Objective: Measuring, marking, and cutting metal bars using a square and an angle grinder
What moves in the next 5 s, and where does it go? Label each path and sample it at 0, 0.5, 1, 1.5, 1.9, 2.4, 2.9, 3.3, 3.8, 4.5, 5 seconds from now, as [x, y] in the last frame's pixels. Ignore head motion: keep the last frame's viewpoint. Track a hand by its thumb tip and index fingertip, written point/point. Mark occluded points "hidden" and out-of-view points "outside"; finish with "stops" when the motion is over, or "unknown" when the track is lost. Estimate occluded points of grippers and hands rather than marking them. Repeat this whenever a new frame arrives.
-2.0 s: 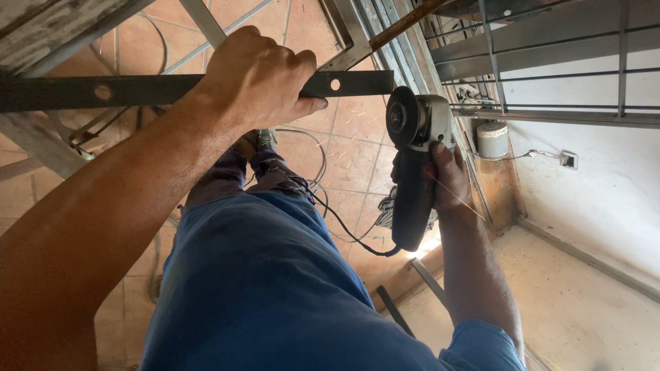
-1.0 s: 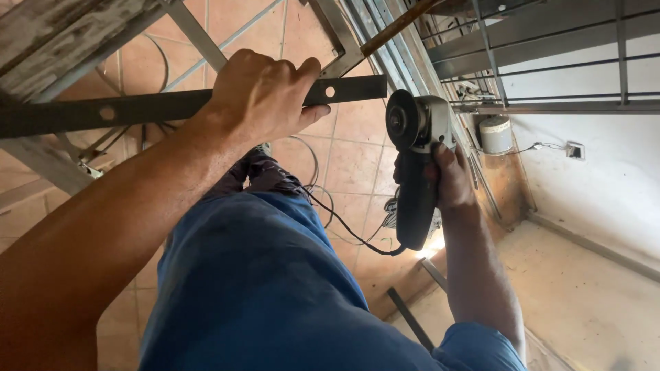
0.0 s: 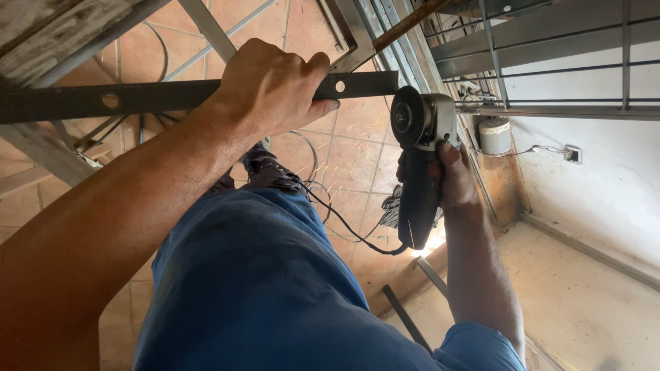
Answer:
right hand: [444, 145]/[408, 149] [444, 141]/[407, 145] [441, 142]/[406, 147] [441, 140]/[408, 141] [441, 137]/[407, 142] [442, 139]/[408, 139] [442, 139]/[411, 134] [442, 137]/[407, 141] [441, 136]/[408, 139] [441, 137]/[407, 141] [442, 134]/[409, 135]

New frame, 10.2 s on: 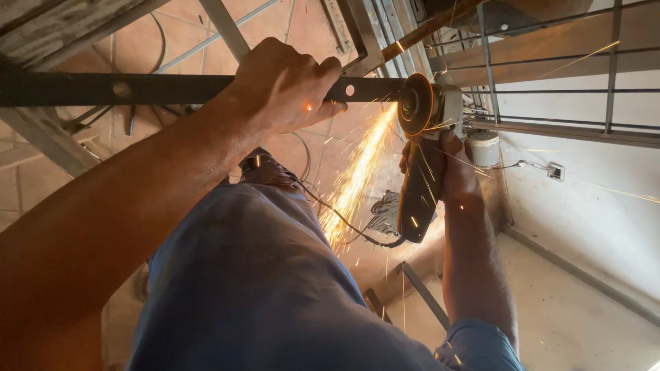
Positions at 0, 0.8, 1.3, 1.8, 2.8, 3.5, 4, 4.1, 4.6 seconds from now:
angle grinder: [427, 156] [427, 153] [426, 155] [431, 149] [426, 171] [415, 180] [444, 151] [440, 140] [442, 216]
dark flat metal bar with holes: [185, 90] [183, 88] [184, 89] [182, 87] [177, 89] [187, 120] [170, 124] [173, 122] [92, 127]
left hand: [342, 110]/[314, 75] [344, 108]/[314, 74] [344, 110]/[314, 74] [343, 108]/[315, 75] [346, 106]/[320, 63] [311, 130]/[318, 106] [296, 120]/[287, 111] [298, 118]/[287, 112] [252, 139]/[249, 110]
right hand: [448, 135]/[411, 140] [448, 132]/[413, 135] [446, 132]/[412, 135] [453, 125]/[417, 127] [450, 146]/[407, 150] [393, 195]/[447, 169] [419, 167]/[474, 142] [415, 164]/[470, 135] [415, 205]/[445, 175]

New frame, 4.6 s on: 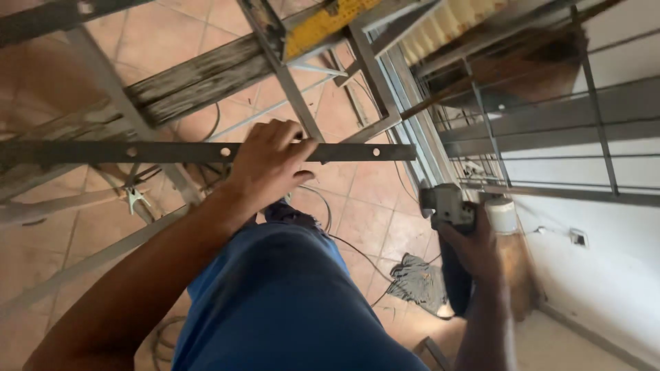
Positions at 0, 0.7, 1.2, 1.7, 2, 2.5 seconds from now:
angle grinder: [454, 237] [419, 178] [392, 145] [408, 110] [410, 106] [398, 88]
dark flat metal bar with holes: [206, 153] [169, 145] [186, 90] [191, 95] [191, 95] [171, 97]
left hand: [303, 169]/[306, 145] [235, 131]/[215, 127] [229, 96]/[220, 79] [271, 115]/[246, 21] [296, 107]/[286, 77] [222, 93]/[212, 61]
right hand: [430, 227]/[453, 204] [429, 166]/[418, 137] [397, 126]/[406, 104] [428, 99]/[414, 71] [423, 90]/[410, 71] [398, 73]/[405, 51]

